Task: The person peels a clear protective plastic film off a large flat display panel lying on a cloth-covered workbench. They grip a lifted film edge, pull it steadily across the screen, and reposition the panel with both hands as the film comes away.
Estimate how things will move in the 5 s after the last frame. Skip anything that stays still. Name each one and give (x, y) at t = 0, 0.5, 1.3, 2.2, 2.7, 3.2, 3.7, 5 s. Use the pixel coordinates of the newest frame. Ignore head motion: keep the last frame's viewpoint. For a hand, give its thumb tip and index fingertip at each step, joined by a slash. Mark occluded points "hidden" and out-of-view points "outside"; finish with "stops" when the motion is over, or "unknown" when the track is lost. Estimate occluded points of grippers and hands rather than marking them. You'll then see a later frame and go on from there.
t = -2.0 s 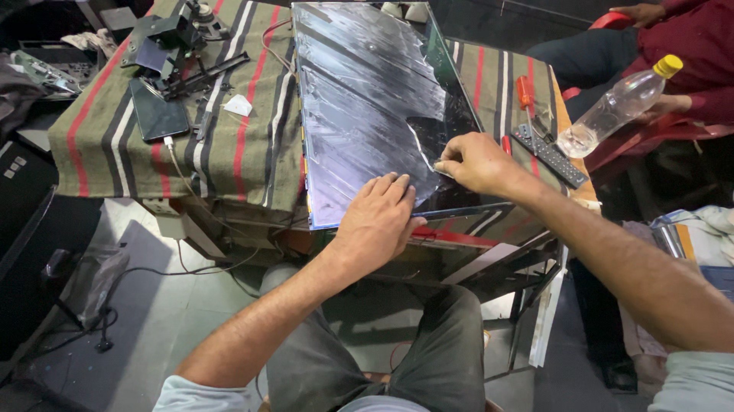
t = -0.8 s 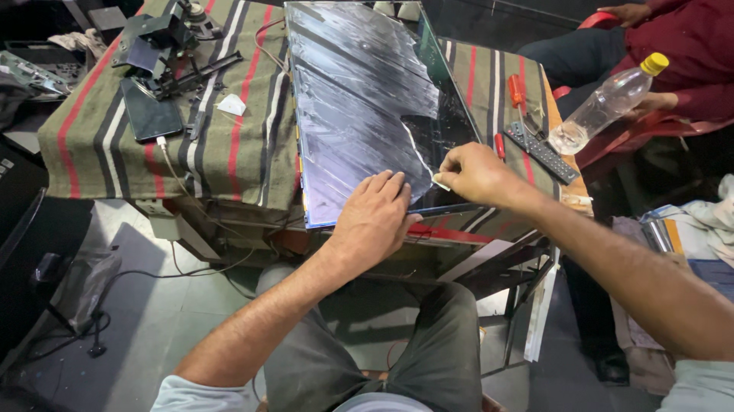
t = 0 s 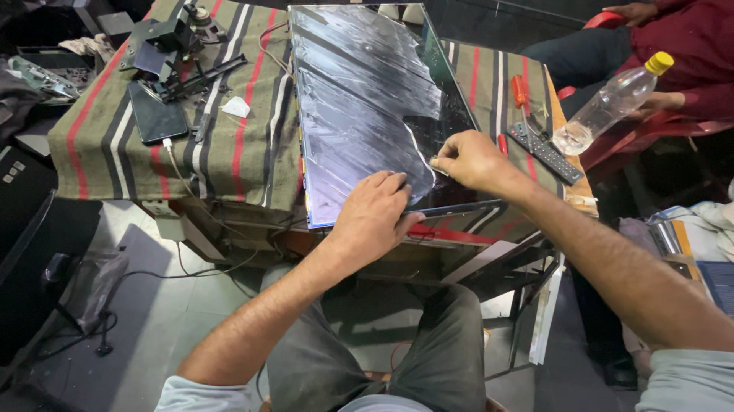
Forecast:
small razor blade scraper: (438, 166) (439, 175) (438, 183) (512, 163) (511, 176) hidden hidden hidden
left hand: (419, 218)/(406, 190) (419, 217)/(406, 188) (413, 193)/(422, 175) (428, 175)/(427, 173) (430, 171)/(430, 171) (424, 173)/(431, 171) (427, 186)/(419, 175) (451, 174)/(438, 164)
right hand: (435, 162)/(445, 162) (434, 171)/(444, 168) (436, 183)/(444, 182) (508, 157)/(509, 163) (509, 168)/(510, 173) (468, 175)/(462, 162) (464, 174)/(439, 169) (459, 156)/(448, 150)

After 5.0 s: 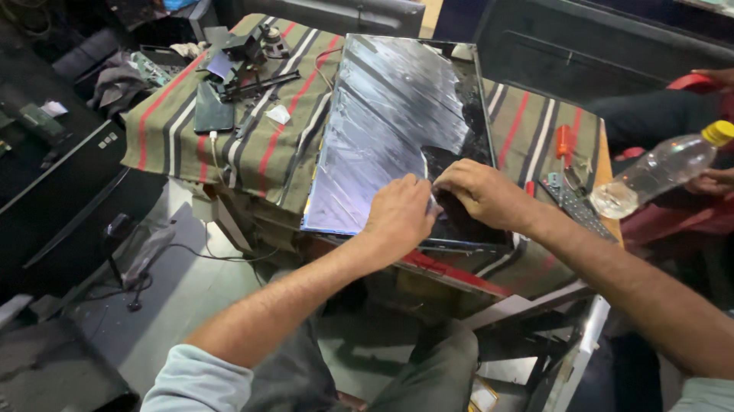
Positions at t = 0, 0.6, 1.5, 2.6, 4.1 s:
small razor blade scraper: hidden hidden hidden (527, 228) (470, 183)
small scrap of peeled adhesive film: (434, 199) (428, 203) (389, 174) hidden (379, 191)
left hand: (439, 211)/(427, 199) (430, 204)/(425, 199) (391, 177)/(393, 174) (400, 204)/(400, 197) (386, 251)/(397, 217)
right hand: (451, 194)/(439, 186) (450, 202)/(447, 195) (439, 219)/(434, 211) (520, 247)/(523, 223) (472, 188)/(471, 187)

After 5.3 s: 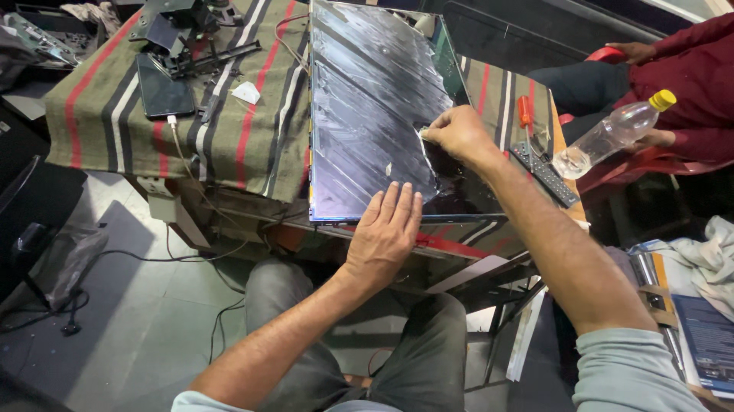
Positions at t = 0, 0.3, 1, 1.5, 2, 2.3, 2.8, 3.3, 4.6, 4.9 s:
small razor blade scraper: (423, 134) (425, 138) (429, 157) (431, 154) (431, 164) (435, 168) (437, 175) (439, 188) (434, 170) (436, 180)
left hand: (407, 228)/(415, 193) (406, 229)/(415, 193) (408, 229)/(416, 195) (408, 229)/(415, 194) (407, 228)/(415, 195) (406, 229)/(415, 196) (407, 228)/(415, 195) (405, 230)/(413, 196) (384, 230)/(390, 194) (382, 227)/(389, 192)
right hand: (419, 132)/(426, 133) (419, 137)/(428, 136) (425, 157)/(434, 154) (428, 153)/(436, 153) (432, 162)/(438, 162) (434, 168)/(440, 166) (437, 174)/(443, 172) (439, 187)/(445, 185) (433, 169)/(441, 168) (434, 178)/(441, 178)

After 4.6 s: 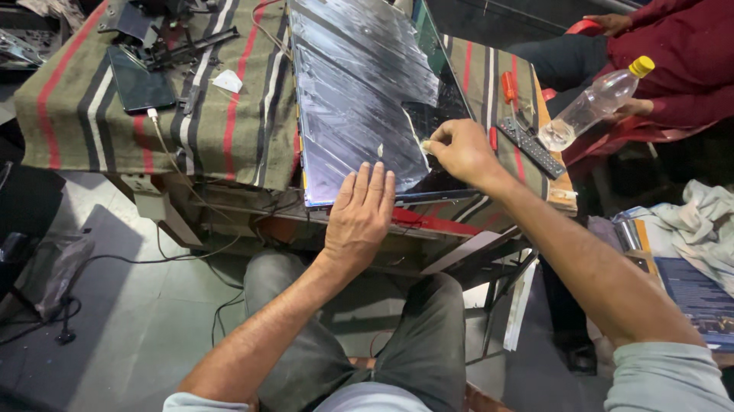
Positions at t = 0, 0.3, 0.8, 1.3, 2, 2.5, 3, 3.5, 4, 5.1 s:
small razor blade scraper: (427, 147) (429, 157) (435, 173) (425, 134) (434, 167) (440, 171) (453, 171) (444, 164) (450, 162) (452, 155)
left hand: (382, 207)/(387, 171) (380, 205)/(385, 169) (381, 207)/(386, 171) (382, 203)/(385, 169) (395, 210)/(394, 170) (422, 160)/(435, 152) (424, 161)/(426, 158) (410, 144)/(408, 139) (418, 139)/(424, 135) (396, 125)/(396, 120)
right hand: (426, 145)/(434, 144) (427, 155)/(434, 154) (433, 168)/(440, 169) (422, 133)/(430, 132) (433, 165)/(440, 163) (442, 173)/(442, 169) (452, 167)/(454, 171) (444, 159)/(446, 166) (450, 155)/(450, 162) (450, 149)/(451, 157)

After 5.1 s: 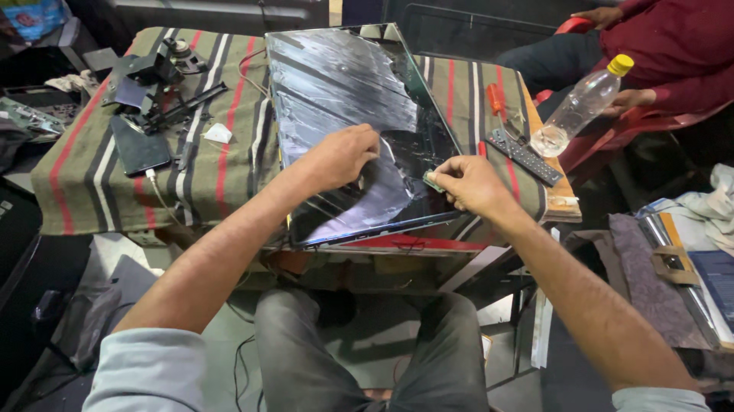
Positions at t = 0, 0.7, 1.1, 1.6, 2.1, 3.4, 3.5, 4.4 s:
left hand: (372, 159)/(371, 154) (395, 175)/(406, 169) (392, 177)/(395, 176) (390, 169)/(394, 166) (369, 130)/(368, 126) (359, 190)/(368, 185) (363, 186)/(369, 181) (352, 179)/(359, 168)

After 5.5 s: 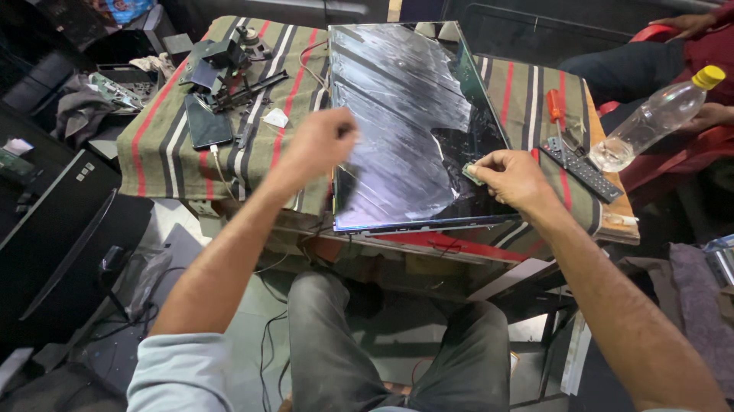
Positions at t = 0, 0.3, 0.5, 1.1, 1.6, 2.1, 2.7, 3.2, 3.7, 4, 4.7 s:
small razor blade scraper: (473, 172) (468, 178) (467, 179) (463, 180) (454, 165) (449, 166) (451, 174) (453, 188) (447, 163) (447, 168) (448, 187)
small scrap of peeled adhesive film: (354, 135) (280, 133) (277, 132) (283, 124) (274, 132) stops
left hand: (352, 134)/(352, 132) (281, 127)/(281, 126) (280, 125)/(276, 126) (278, 110)/(273, 110) (322, 140)/(321, 137) (415, 247)/(406, 206) (406, 234)/(414, 202) stops
right hand: (470, 169)/(473, 173) (466, 177)/(469, 180) (463, 178)/(467, 180) (459, 176)/(465, 183) (451, 164)/(460, 163) (447, 164)/(455, 163) (450, 172)/(456, 172) (455, 186)/(461, 187) (447, 161)/(454, 161) (447, 166)/(454, 165) (447, 183)/(455, 182)

